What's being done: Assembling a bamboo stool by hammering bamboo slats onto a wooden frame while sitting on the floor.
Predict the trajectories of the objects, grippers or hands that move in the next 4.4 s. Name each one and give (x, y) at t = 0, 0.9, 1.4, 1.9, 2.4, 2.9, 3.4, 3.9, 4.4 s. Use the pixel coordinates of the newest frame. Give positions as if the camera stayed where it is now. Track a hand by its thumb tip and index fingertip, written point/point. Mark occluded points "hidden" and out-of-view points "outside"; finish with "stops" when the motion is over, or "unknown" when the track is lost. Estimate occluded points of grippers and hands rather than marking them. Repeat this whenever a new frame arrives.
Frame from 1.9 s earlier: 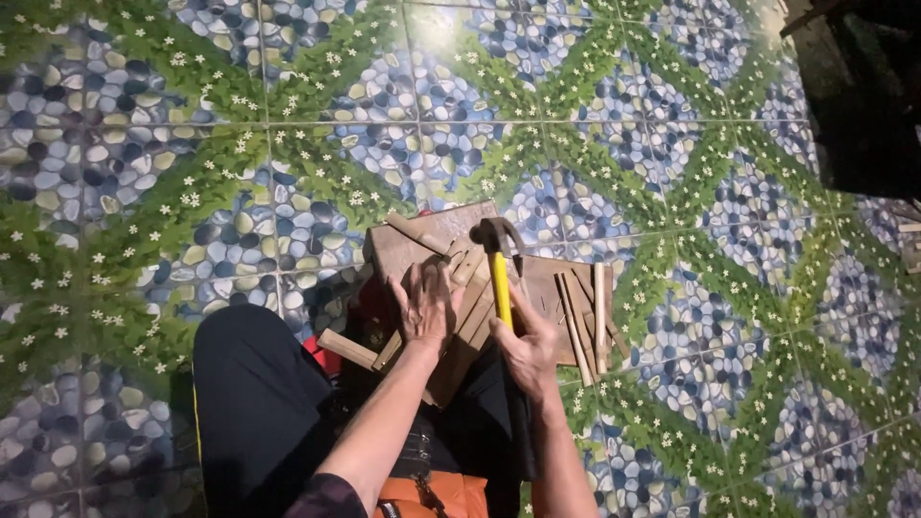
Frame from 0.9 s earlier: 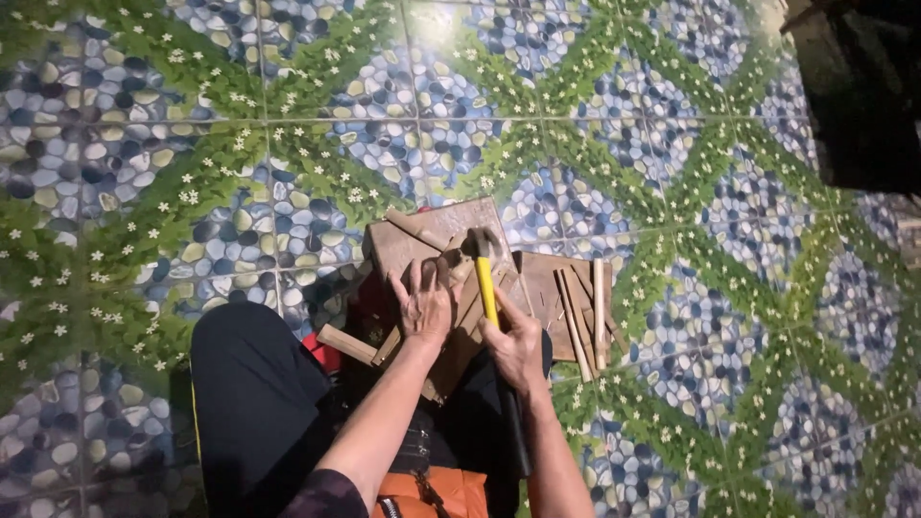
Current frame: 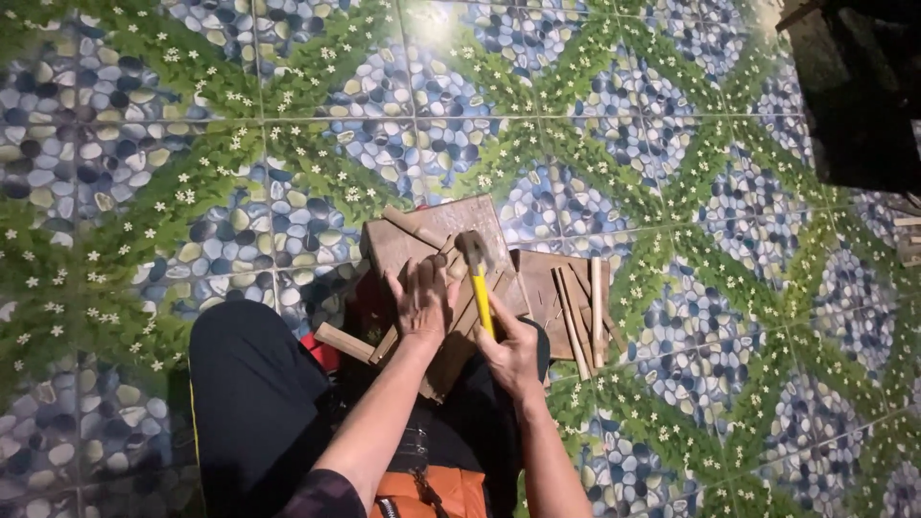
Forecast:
claw hammer with yellow and black handle: (486, 322) (495, 319) (492, 319) (493, 324) (508, 354) (516, 373) (530, 378) (529, 384) (533, 387)
left hand: (457, 283)/(438, 260) (458, 282)/(438, 260) (458, 280)/(439, 262) (453, 283)/(439, 260) (442, 257)/(442, 234) (397, 244)/(389, 235) (387, 263)/(373, 253) (386, 298)/(378, 288) (375, 297)/(371, 298)
right hand: (476, 328)/(483, 293) (477, 319)/(490, 278) (475, 319)/(487, 281) (477, 326)/(492, 288) (491, 358)/(512, 322) (504, 378)/(517, 347) (518, 386)/(536, 351) (515, 392)/(535, 354) (518, 394)/(537, 357)

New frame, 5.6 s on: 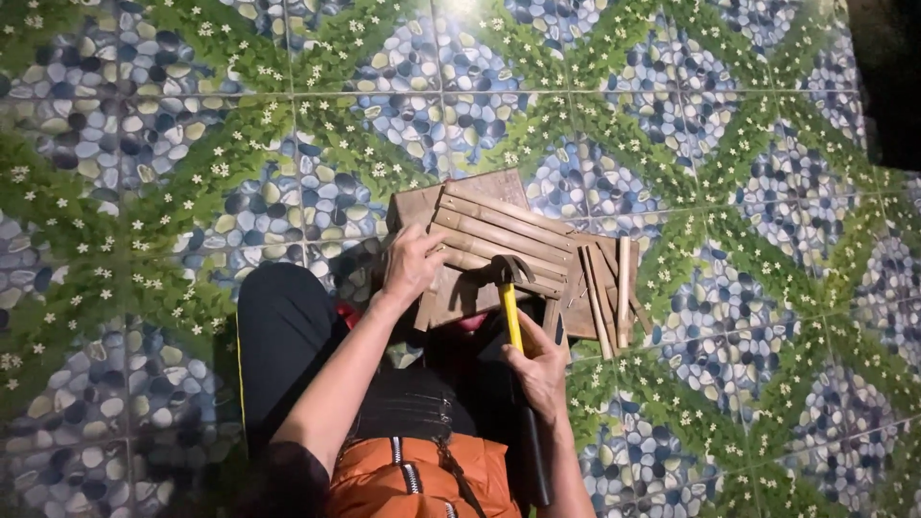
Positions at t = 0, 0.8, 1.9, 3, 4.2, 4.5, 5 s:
claw hammer with yellow and black handle: (517, 345) (487, 323) (479, 316) (479, 320) (476, 315) (486, 308) (489, 308)
left hand: (451, 254)/(452, 237) (436, 248)/(439, 247) (444, 254)/(440, 252) (429, 257)/(439, 243) (433, 253)/(433, 255) stops
right hand: (495, 347)/(512, 306) (477, 330)/(491, 294) (455, 326)/(469, 282) (459, 323)/(470, 283) (459, 321)/(468, 281) (465, 320)/(478, 271) (468, 318)/(481, 271)

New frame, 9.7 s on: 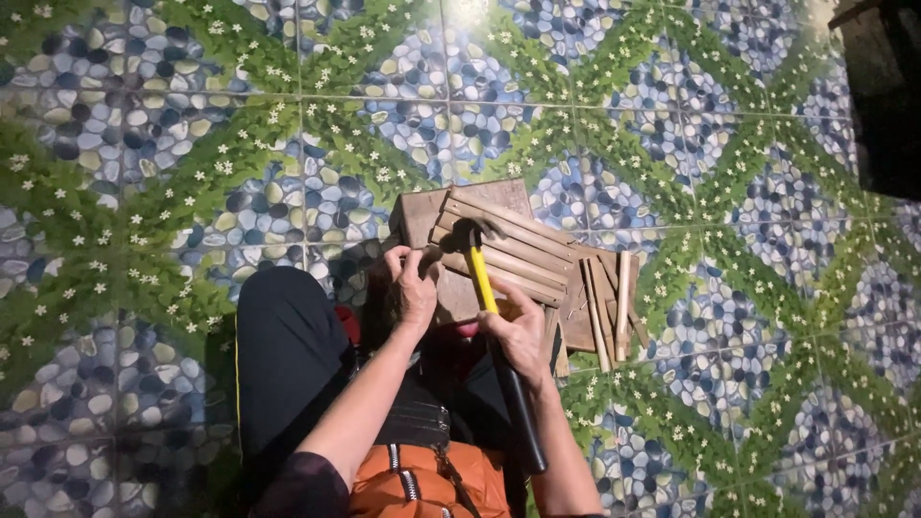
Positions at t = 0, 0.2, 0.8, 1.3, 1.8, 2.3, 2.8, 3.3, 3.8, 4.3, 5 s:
claw hammer with yellow and black handle: (491, 309) (503, 306) (488, 313) (484, 317) (486, 315) (488, 311) (486, 314) (518, 292) (512, 286) (510, 287) (499, 292)
right hand: (471, 322)/(481, 277) (487, 313)/(499, 269) (470, 320)/(475, 274) (466, 326)/(471, 281) (467, 324)/(473, 279) (469, 321)/(474, 275) (467, 321)/(471, 275) (512, 294)/(517, 259) (505, 286)/(512, 257) (505, 291)/(511, 261) (490, 306)/(484, 258)

